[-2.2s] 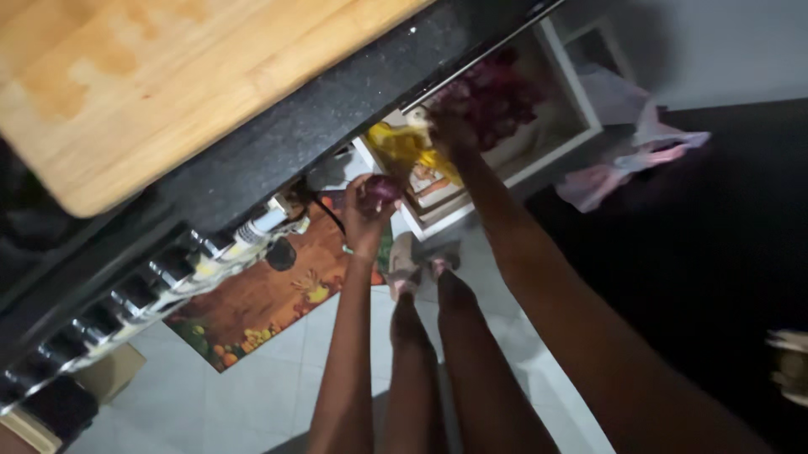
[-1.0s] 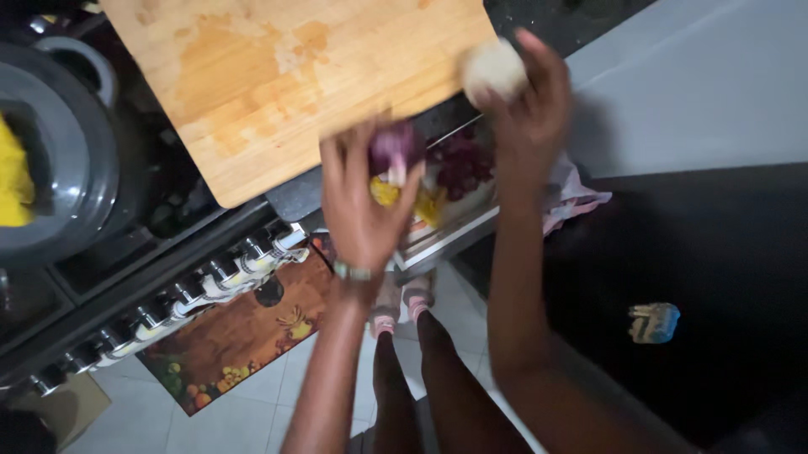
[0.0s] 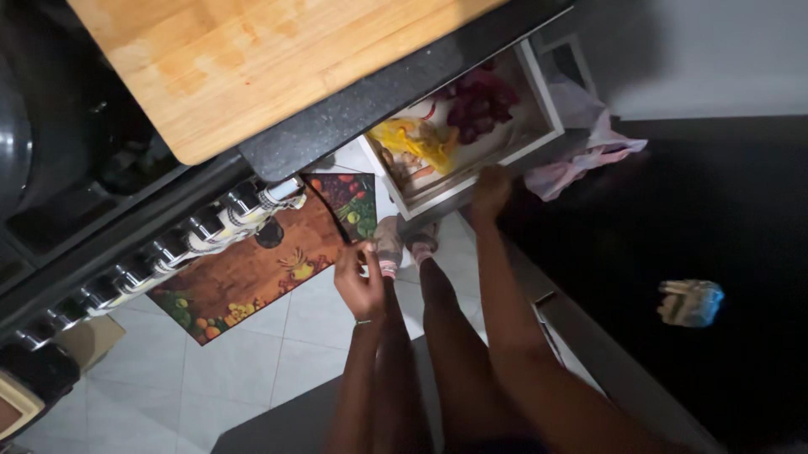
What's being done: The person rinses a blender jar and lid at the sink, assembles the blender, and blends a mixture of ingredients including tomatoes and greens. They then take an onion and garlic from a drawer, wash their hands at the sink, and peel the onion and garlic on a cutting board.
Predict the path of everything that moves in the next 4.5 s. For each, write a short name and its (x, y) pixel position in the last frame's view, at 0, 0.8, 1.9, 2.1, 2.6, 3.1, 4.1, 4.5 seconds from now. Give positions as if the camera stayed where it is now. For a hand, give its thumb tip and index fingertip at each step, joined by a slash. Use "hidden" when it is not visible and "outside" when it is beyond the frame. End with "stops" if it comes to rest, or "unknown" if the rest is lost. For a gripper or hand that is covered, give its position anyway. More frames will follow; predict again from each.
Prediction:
large ginger root: (410, 164) (422, 134) (431, 136) (419, 136) (417, 143) (403, 125) (413, 145) (413, 145)
left hand: (368, 242)/(370, 240) (373, 188)/(371, 181) (405, 163)/(404, 140) (411, 154)/(406, 135) (414, 154)/(408, 147) (407, 139)/(403, 131) (403, 148)/(399, 148) (388, 164)/(387, 161)
right hand: (502, 159)/(490, 154) (431, 147)/(432, 141) (451, 150)/(449, 143) (434, 160)/(433, 148) (432, 143)/(422, 129) (416, 148)/(417, 141) (493, 147)/(496, 141) (481, 164)/(478, 159)

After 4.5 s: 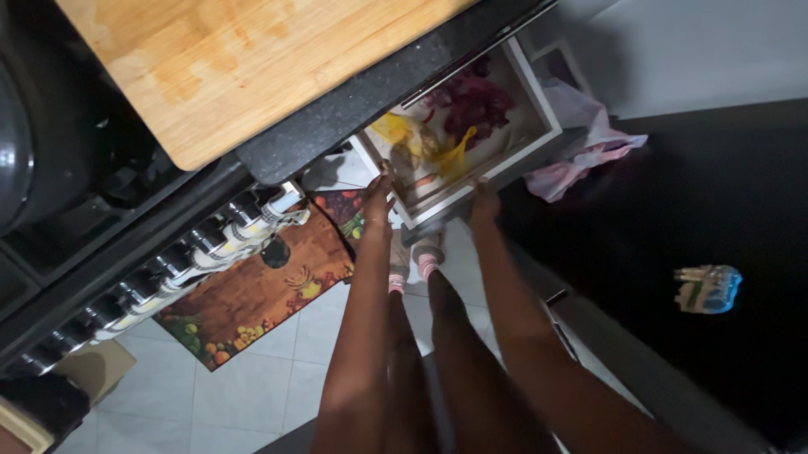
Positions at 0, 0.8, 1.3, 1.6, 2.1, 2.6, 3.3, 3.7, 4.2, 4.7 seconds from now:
small ginger piece: hidden hidden (505, 116) (471, 66) (194, 6) outside outside outside outside outside
white-rimmed vegetable drawer: (461, 136) (426, 120) hidden hidden hidden hidden hidden hidden hidden hidden
left hand: (387, 171)/(385, 169) (363, 174)/(372, 164) (363, 153)/(384, 137) (342, 122)/(369, 98) (36, 127)/(103, 69) outside outside outside outside outside
right hand: (479, 165)/(475, 161) (487, 132)/(465, 120) (536, 110)/(511, 102) (503, 53)/(475, 40) outside unknown

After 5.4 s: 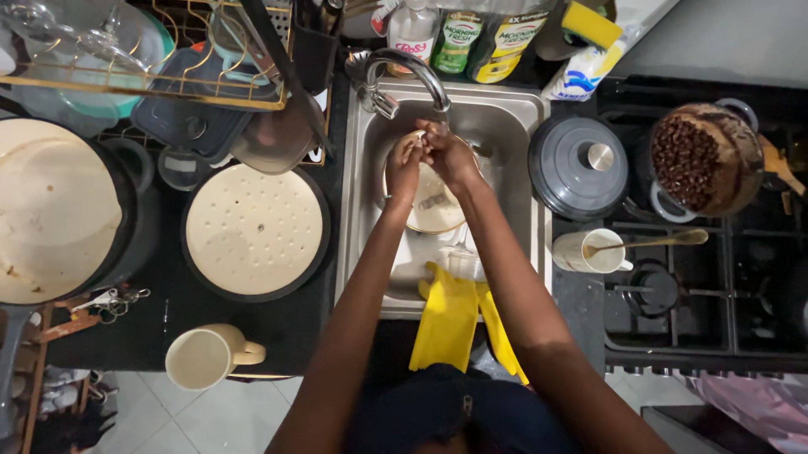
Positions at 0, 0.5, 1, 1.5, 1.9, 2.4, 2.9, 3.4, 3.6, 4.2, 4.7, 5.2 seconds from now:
left hand: (420, 144)/(422, 137) (425, 137)/(434, 141) (425, 136)/(433, 137) (420, 137)/(422, 124) (421, 134)/(423, 124) (406, 138)/(407, 129) (410, 136)/(406, 128) (402, 139)/(409, 142) (418, 144)/(417, 145) (419, 150)/(421, 149) (420, 146)/(424, 147) (422, 147)/(429, 153)
right hand: (435, 133)/(423, 130) (439, 135)/(424, 131) (440, 137)/(423, 129) (438, 131)/(428, 137) (432, 131)/(431, 147) (423, 128)/(414, 136) (430, 125)/(420, 139) (409, 141)/(406, 139) (424, 127)/(419, 137) (426, 133)/(417, 146) (430, 128)/(421, 141) (431, 137)/(426, 147)

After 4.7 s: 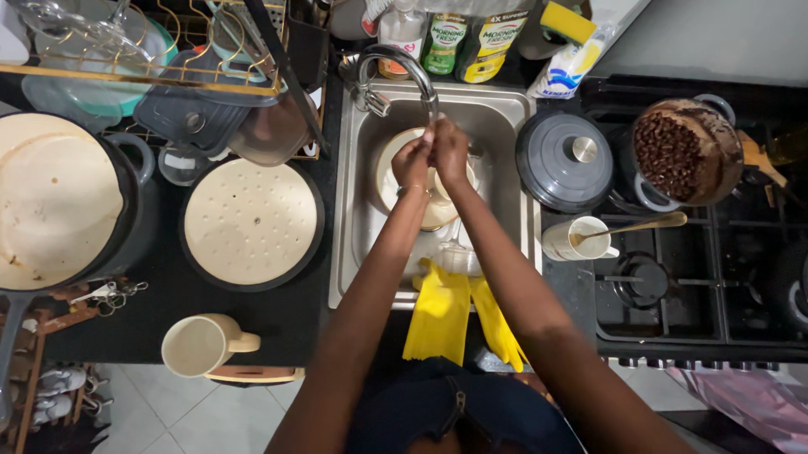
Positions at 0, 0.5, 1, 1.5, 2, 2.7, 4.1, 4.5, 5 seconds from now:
small ginger piece: hidden hidden (431, 142) hidden hidden (439, 139) hidden hidden (459, 138)
translucent plastic container: (271, 130) (271, 130) (271, 130) (271, 130) (271, 130) (271, 130) (408, 180) (418, 171) (420, 172)
left hand: (428, 137)/(432, 139) (430, 140)/(436, 146) (423, 135)/(424, 146) (427, 146)/(426, 143) (433, 147)/(432, 138) (412, 146)/(411, 139) (398, 207)/(398, 211) (412, 195)/(403, 202) (414, 195)/(408, 197)
right hand: (439, 119)/(430, 132) (440, 128)/(433, 138) (432, 142)/(423, 138) (444, 139)/(429, 137) (441, 145)/(431, 140) (443, 143)/(435, 135) (478, 121)/(467, 137) (464, 129)/(459, 137) (458, 139)/(448, 129)

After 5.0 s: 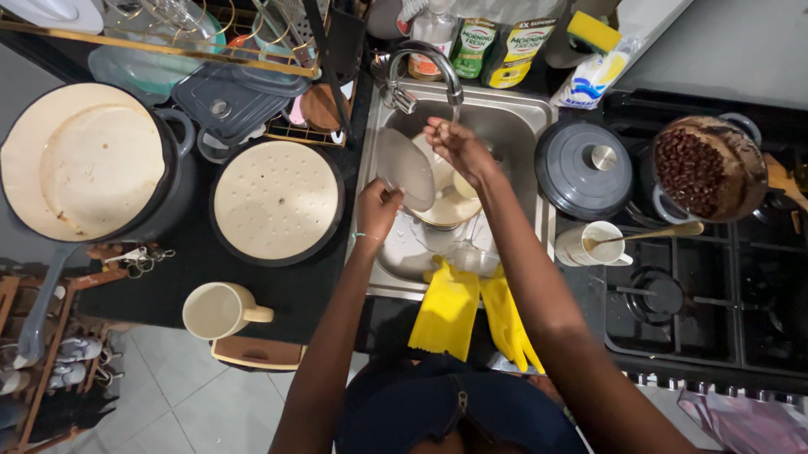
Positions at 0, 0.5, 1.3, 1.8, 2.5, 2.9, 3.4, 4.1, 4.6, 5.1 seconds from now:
small ginger piece: (443, 129) hidden hidden hidden (635, 356) outside outside outside outside outside
translucent plastic container: (405, 169) (423, 156) (363, 186) (316, 190) (710, 321) outside outside outside outside outside
chrome tap handle: (400, 98) (400, 98) (386, 102) (338, 94) hidden hidden hidden hidden hidden hidden
left hand: (404, 191)/(399, 194) (418, 178)/(412, 184) (363, 213)/(352, 218) (331, 221)/(320, 221) (614, 333)/(605, 327) outside outside outside outside outside
right hand: (442, 130)/(431, 121) (458, 130)/(455, 135) (395, 97)/(402, 97) (379, 173)/(364, 161) (629, 382)/(638, 362) outside outside outside outside outside

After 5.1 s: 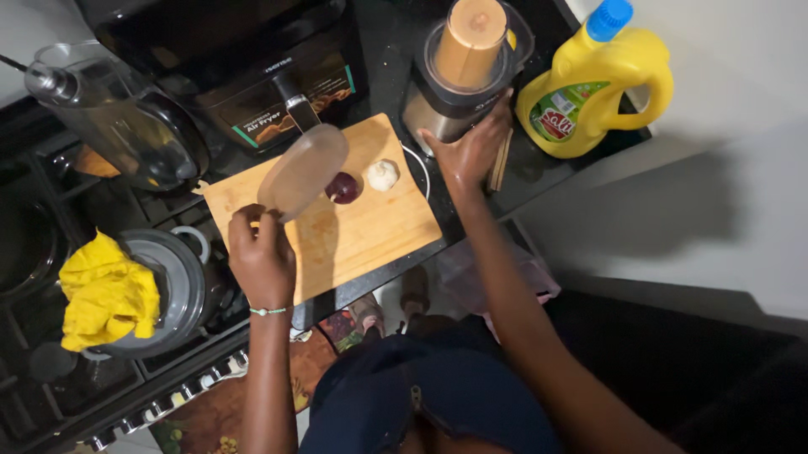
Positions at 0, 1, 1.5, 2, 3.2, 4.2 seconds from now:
red onion: (342, 188) (342, 188) (342, 188) (342, 188) (291, 173) (244, 210)
translucent plastic container: (303, 173) (478, 144) (504, 132) (502, 129) (357, 198) (357, 198)
steel blender with filled jar: (461, 78) (429, 43) stops
wooden-handled kitchen knife: (502, 149) (526, 149) (519, 171) (555, 172) (260, 196) (198, 233)
left hand: (275, 226)/(275, 215) (434, 183)/(442, 170) (465, 151)/(462, 151) (463, 149)/(460, 145) (286, 190)/(271, 185) (224, 216)/(214, 224)
right hand: (417, 130)/(510, 94) (506, 159)/(525, 143) (509, 180)/(525, 176) (559, 203)/(566, 208) (351, 214)/(346, 214) (263, 242)/(270, 235)

